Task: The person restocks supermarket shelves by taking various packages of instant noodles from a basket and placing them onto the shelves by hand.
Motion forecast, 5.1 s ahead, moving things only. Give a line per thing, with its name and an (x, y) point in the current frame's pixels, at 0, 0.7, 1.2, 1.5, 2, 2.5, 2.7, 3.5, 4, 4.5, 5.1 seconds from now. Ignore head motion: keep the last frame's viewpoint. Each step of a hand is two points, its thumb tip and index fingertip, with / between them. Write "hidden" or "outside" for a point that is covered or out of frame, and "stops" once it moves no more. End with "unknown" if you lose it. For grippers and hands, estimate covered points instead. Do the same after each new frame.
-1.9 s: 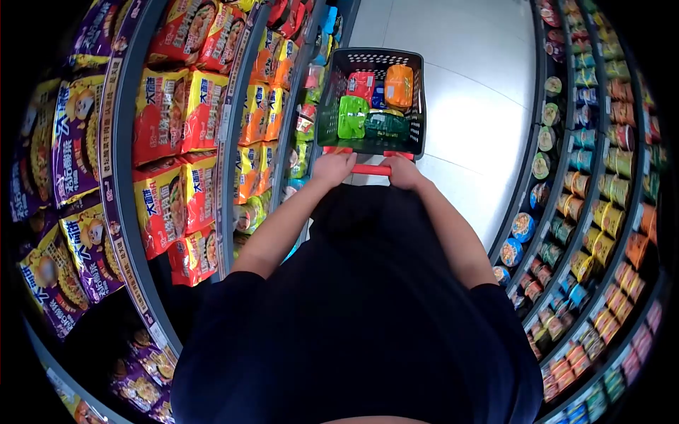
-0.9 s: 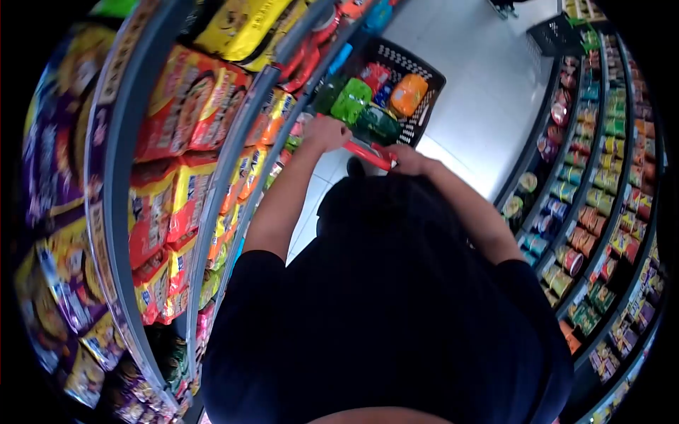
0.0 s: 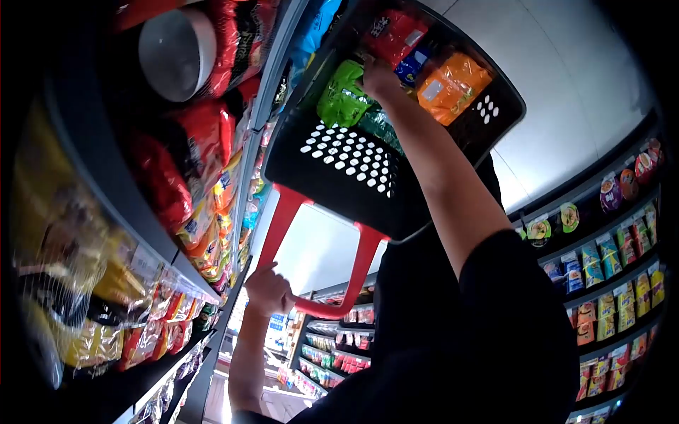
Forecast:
black wheeled shopping basket with red handle: (387, 132) outside outside outside outside outside outside (409, 246) (644, 195) hidden hidden
light green noodle multipack: (345, 95) outside outside hidden hidden hidden hidden hidden hidden hidden hidden
red noodle multipack: (395, 35) (395, 35) (395, 35) (395, 35) (395, 35) (395, 35) (395, 35) (395, 35) outside hidden hidden
dark green noodle multipack: (380, 127) (380, 127) (380, 127) (380, 127) (380, 127) (380, 127) (380, 127) (380, 127) (448, 53) outside hidden
orange noodle multipack: (453, 87) (453, 87) (453, 87) (453, 87) (453, 87) (453, 87) (453, 87) (453, 87) (536, 34) hidden hidden
yellow noodle multipack: hidden hidden hidden (371, 72) (371, 72) (371, 72) (371, 72) (371, 72) (408, 11) outside hidden
blue noodle multipack: (414, 64) (414, 64) (414, 64) (414, 64) (414, 64) (414, 64) (414, 64) (414, 64) (471, 4) hidden hidden
left hand: (288, 286)/(283, 291) (190, 310)/(189, 286) outside unknown
right hand: (362, 81)/(370, 63) outside unknown

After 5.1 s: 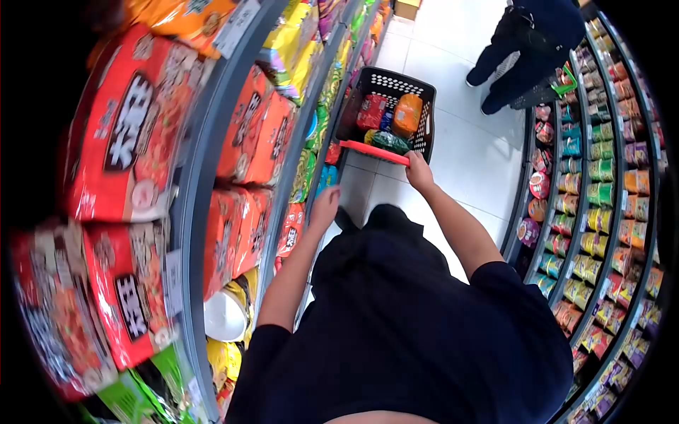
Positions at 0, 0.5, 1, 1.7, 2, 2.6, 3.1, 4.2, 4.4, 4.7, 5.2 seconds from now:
black wheeled shopping basket with red handle: (388, 117) (394, 102) (388, 108) (381, 108) (382, 107) (383, 118) stops
red noodle multipack: (371, 111) (374, 107) (372, 105) (371, 105) (371, 104) (375, 52) (371, 102) hidden hidden hidden hidden
dark green noodle multipack: (389, 141) (389, 147) (386, 161) (386, 161) (386, 161) hidden hidden hidden hidden hidden hidden
left hand: (337, 196)/(338, 191) (376, 155)/(373, 153) (377, 158)/(379, 154) (378, 145)/(376, 145) (377, 145)/(375, 144) (375, 139)/(376, 129) unknown
right hand: (408, 164)/(405, 157) (409, 141)/(404, 139) (373, 123)/(373, 119) (368, 118)/(368, 118) (367, 120)/(368, 119) (403, 61)/(409, 65) (483, 0)/(473, 19) (125, 74)/outside unknown

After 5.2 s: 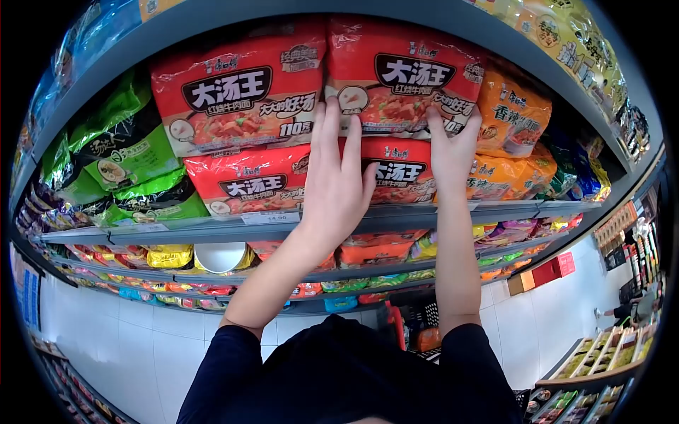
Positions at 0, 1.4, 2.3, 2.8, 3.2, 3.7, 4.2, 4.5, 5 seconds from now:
black wheeled shopping basket with red handle: (418, 324) (429, 324) (479, 309) (498, 302) (505, 299) (509, 295) stops
red noodle multipack: (405, 79) (452, 93) stops
dark green noodle multipack: hidden (430, 336) (481, 316) (501, 307) (496, 309) (493, 304) (577, 267) (583, 254) (593, 165)
orange noodle multipack: (429, 339) (438, 338) (483, 321) (502, 312) stops
yellow noodle multipack: hidden (417, 323) (461, 309) (479, 303) stops
blue noodle multipack: hidden (432, 325) (471, 311) (486, 305) stops
left hand: (370, 162)/(360, 115) (424, 322)/(428, 321) (490, 308)/(476, 307) (514, 299)/(504, 297) (517, 293)/(514, 291) (520, 292)/(520, 290) (558, 271)/(551, 248) (574, 267)/(556, 246) (589, 197)/(587, 160)
right hand: (431, 106)/(462, 97) (408, 327)/(405, 336) (483, 309)/(481, 317) (507, 301)/(504, 305) (493, 321)/(493, 320) (490, 317)/(489, 320) (586, 282)/(588, 280) (604, 241)/(599, 246) (595, 192)/(599, 177)

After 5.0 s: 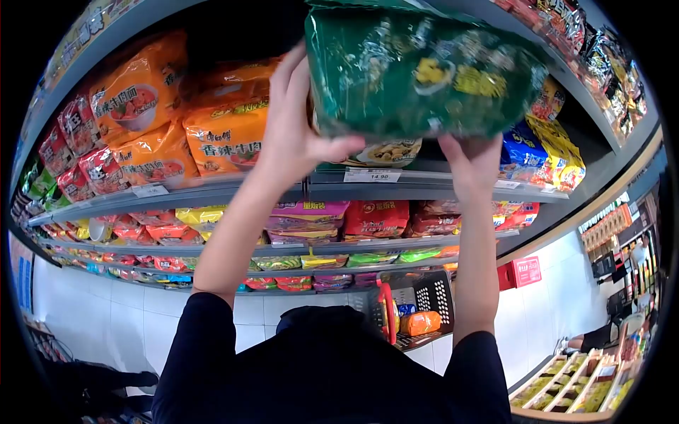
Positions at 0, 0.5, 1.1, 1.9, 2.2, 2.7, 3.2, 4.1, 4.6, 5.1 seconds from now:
dark green noodle multipack: (422, 74) (379, 59) (380, 71) stops
orange noodle multipack: (421, 322) (421, 322) (421, 322) (427, 319) (444, 302) (460, 292) (367, 276) (219, 61) (218, 54) (227, 70)
left hand: (364, 145)/(322, 58) (334, 74)/(307, 50) (395, 281)/(401, 278) (401, 309)/(398, 307) (417, 297)/(415, 295) (437, 254)/(445, 264) (311, 240)/(328, 238) (180, 115)/(156, 92) (192, 97)/(153, 81) (184, 109)/(159, 83)
right hand: (437, 139)/(472, 105) (414, 79)/(428, 70) (408, 317)/(406, 314) (416, 319)/(412, 325) (445, 319)/(440, 320) (505, 311)/(492, 291) (410, 273)/(395, 260) (257, 74)/(277, 57) (255, 50)/(283, 41) (270, 180)/(288, 135)

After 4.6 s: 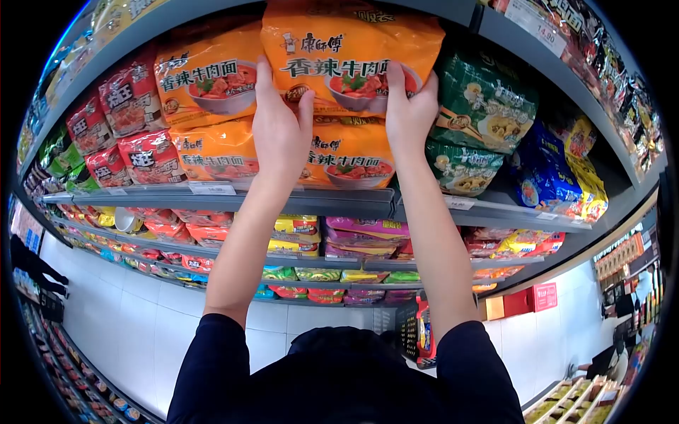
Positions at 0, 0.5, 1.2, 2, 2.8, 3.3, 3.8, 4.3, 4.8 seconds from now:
black wheeled shopping basket with red handle: (418, 334) (418, 334) (418, 334) (444, 326) (498, 311) stops
orange noodle multipack: (348, 58) (360, 80) stops
yellow noodle multipack: (415, 329) (415, 329) (415, 329) (418, 331) (525, 298) (516, 319) (599, 232) (594, 174) (579, 154)
left hand: (310, 96)/(267, 64) (303, 107)/(286, 69) (383, 202)/(383, 197) (446, 329)/(443, 330) (480, 303)/(481, 286) (487, 308)/(484, 306) (580, 251)/(584, 207) (594, 185)/(591, 165) (588, 161)/(576, 149)
right hand: (390, 67)/(408, 64) (389, 199)/(423, 161) (434, 343)/(434, 341) (418, 344)/(419, 346) (518, 332)/(518, 334) (537, 340)/(529, 334) (601, 257)/(607, 252) (614, 181)/(612, 175) (603, 151)/(596, 158)

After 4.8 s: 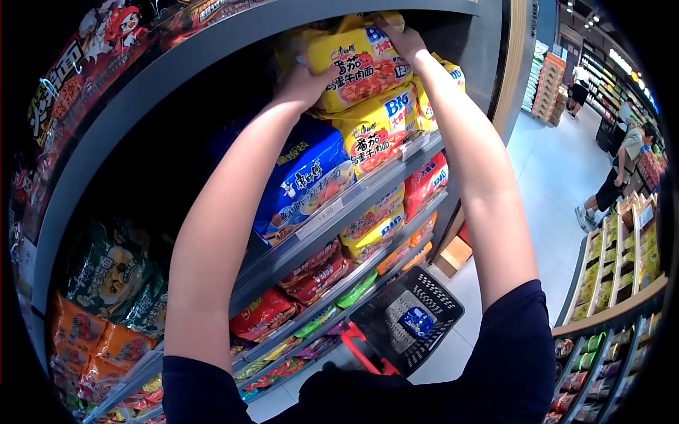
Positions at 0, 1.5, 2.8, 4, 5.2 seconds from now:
black wheeled shopping basket with red handle: (407, 321) (405, 325) (330, 370) (330, 370) (471, 312)
yellow noodle multipack: (355, 64) hidden (196, 135) hidden hidden
blue noodle multipack: (418, 322) (419, 320) (321, 290) (238, 143) (238, 143)
left hand: (339, 70)/(320, 73) (364, 358)/(360, 362) (259, 327)/(213, 302) (289, 343)/(289, 328) (446, 371)/(442, 366)
right hand: (377, 22)/(390, 38) (421, 326)/(422, 326) (375, 324)/(386, 293) (373, 334)/(385, 323) (475, 367)/(477, 365)

